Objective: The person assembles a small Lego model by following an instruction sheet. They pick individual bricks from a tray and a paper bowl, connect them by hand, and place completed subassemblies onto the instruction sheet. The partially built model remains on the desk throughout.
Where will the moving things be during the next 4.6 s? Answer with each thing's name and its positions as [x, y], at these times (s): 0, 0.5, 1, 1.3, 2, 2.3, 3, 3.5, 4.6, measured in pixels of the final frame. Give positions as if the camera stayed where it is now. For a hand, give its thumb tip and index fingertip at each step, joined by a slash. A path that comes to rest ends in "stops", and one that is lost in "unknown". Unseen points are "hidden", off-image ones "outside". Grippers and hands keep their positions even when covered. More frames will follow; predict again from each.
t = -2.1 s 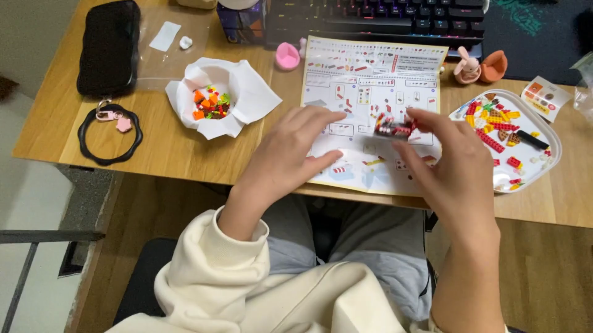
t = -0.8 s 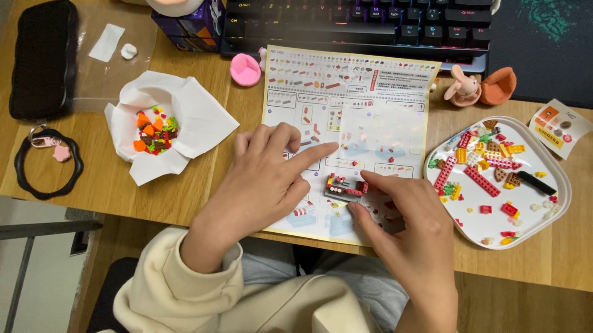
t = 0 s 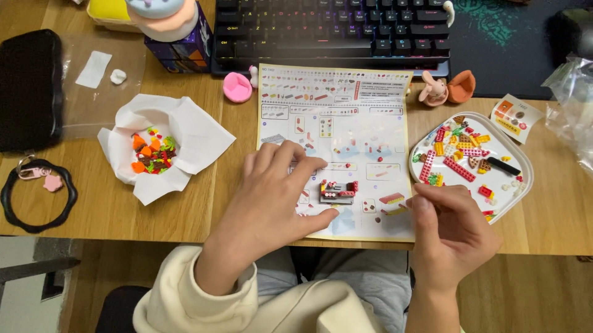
small red and grey Lego model: [338, 192] [325, 187] [323, 186] stops
tiny red Lego piece: [380, 159] [380, 159] [370, 157] [366, 159] [371, 164] [371, 165] [370, 169] [371, 170] [365, 168]
left hand: [335, 212]/[321, 170] [323, 199]/[313, 177] [317, 202]/[307, 175] [312, 199]/[308, 176] [313, 197]/[305, 174] [313, 198]/[307, 174] [311, 195]/[311, 173] stops
right hand: [421, 194]/[422, 188] [406, 185]/[401, 179] [371, 162]/[376, 149] [372, 160]/[377, 152] [379, 164]/[379, 159] [376, 168]/[379, 163] [373, 173]/[377, 167] [376, 174]/[378, 170] [368, 171]/[372, 166]

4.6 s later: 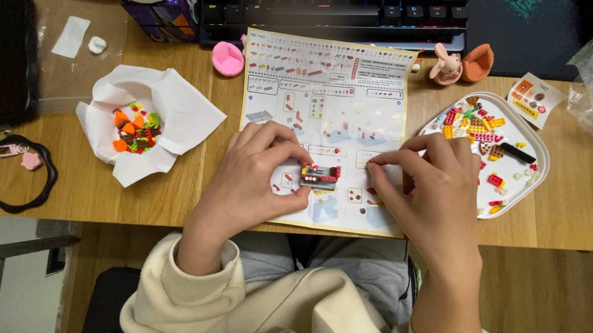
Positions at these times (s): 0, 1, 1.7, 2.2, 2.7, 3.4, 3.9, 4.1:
small red and grey Lego model: [320, 177] [323, 176] [325, 177] [329, 184] [328, 192] [313, 201] [315, 215] [314, 219]
left hand: [304, 189]/[307, 166] [307, 187]/[309, 164] [309, 189]/[312, 165] [320, 201]/[315, 172] [314, 206]/[314, 184] [298, 212]/[302, 189] [298, 227]/[301, 205] [297, 230]/[301, 208]
right hand: [372, 166]/[376, 160] [371, 176]/[372, 164] [429, 180]/[429, 179] unknown

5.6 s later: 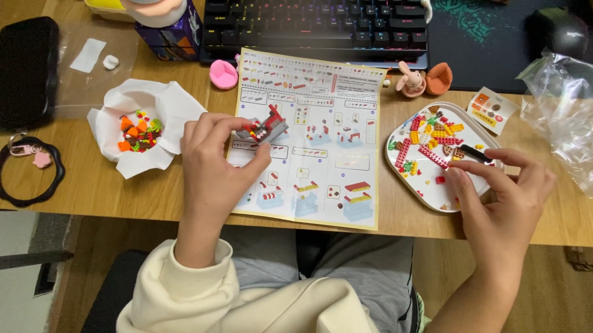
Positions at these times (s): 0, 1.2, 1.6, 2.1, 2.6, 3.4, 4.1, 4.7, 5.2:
small red and grey Lego model: [265, 128] [261, 124] [286, 134] [289, 134] [296, 136] [297, 133] [286, 132] [267, 127] [249, 130]
left hand: [264, 145]/[253, 127] [261, 143]/[250, 126] [281, 152]/[277, 133] [284, 155]/[279, 135] [286, 155]/[280, 134] [286, 154]/[279, 134] [281, 154]/[273, 137] [263, 136]/[255, 123] [253, 138]/[252, 126]
right hand: [452, 168]/[457, 163] [459, 167]/[463, 160] [351, 175]/[347, 158] [322, 153]/[320, 112] [326, 149]/[341, 111] [328, 147]/[341, 114] [312, 151]/[319, 126] [298, 159]/[312, 133] [303, 168]/[313, 143]

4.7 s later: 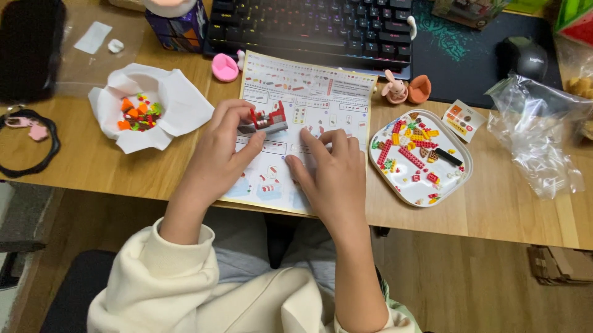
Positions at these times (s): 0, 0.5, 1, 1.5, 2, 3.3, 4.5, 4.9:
small red and grey Lego model: [266, 120] [258, 119] [258, 127] [255, 122] [264, 108] stops
paper instruction sheet: [298, 132] [298, 132] [306, 137] [303, 129] [298, 143] [316, 118] stops
left hand: [260, 131]/[253, 119] [251, 131]/[250, 121] [247, 144]/[245, 121] [241, 141]/[240, 112] [234, 151]/[227, 115] [260, 176]/[249, 93] [264, 179]/[247, 84] [267, 183]/[251, 87]
right hand: [290, 154]/[304, 132] [294, 163]/[305, 141] [302, 162]/[311, 145] [303, 154]/[309, 138] [318, 166]/[310, 153] [297, 164]/[311, 133] [426, 138]/[426, 130] [297, 157]/[290, 141]

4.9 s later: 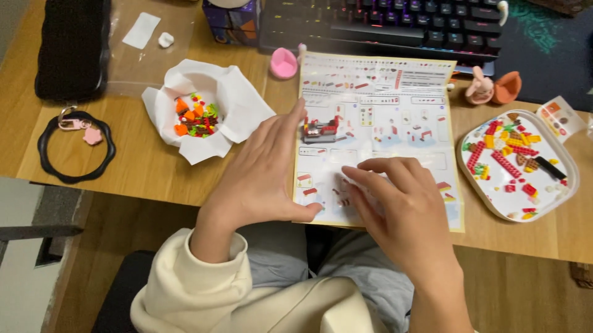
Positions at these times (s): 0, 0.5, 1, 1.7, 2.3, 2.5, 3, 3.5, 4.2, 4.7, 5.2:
paper instruction sheet: [374, 141] [368, 138] [368, 140] [359, 137] stops
white paper bowl of bricks: [202, 110] [202, 110] [202, 110] [221, 106] [245, 158] [240, 159] [226, 143] [228, 142] [221, 124] [208, 121] [189, 118]
left hand: [315, 210]/[303, 105] [314, 213]/[297, 106] [312, 212]/[296, 105] [202, 128]/[151, 67] [214, 182]/[207, 114] [208, 184]/[195, 108] [209, 177]/[165, 103] [219, 173]/[166, 101] [220, 157]/[162, 87] unknown
right hand: [355, 187]/[348, 169] [336, 187]/[316, 172] [331, 184]/[321, 178] [325, 182]/[335, 177] [249, 193]/[239, 165] [239, 184]/[230, 171] [212, 199]/[204, 183] [202, 167]/[194, 138] [399, 163]/[393, 146] [520, 177]/[521, 168] [522, 149]/[515, 138]

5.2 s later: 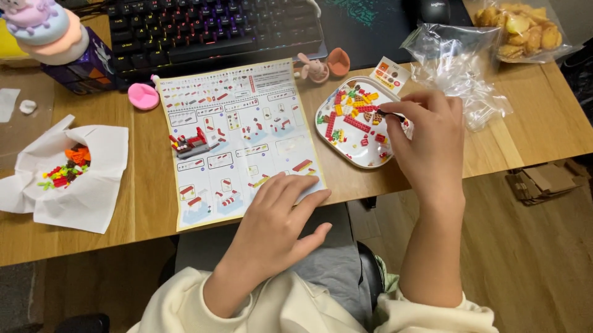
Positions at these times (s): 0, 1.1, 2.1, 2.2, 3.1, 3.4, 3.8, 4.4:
red Lego brick: hidden hidden hidden [312, 141] [236, 181] [222, 199] [217, 197] [215, 199]
left hand: [328, 222]/[324, 196] [137, 187]/[149, 159] [145, 185]/[157, 168] [147, 183]/[160, 169] [200, 211]/[189, 189] stops
right hand: [388, 115]/[380, 107] [364, 105]/[366, 101] [380, 110]/[386, 110] [318, 140]/[316, 119] [240, 186]/[241, 175] [228, 199]/[226, 194] [225, 196]/[223, 190] [223, 197]/[220, 193]

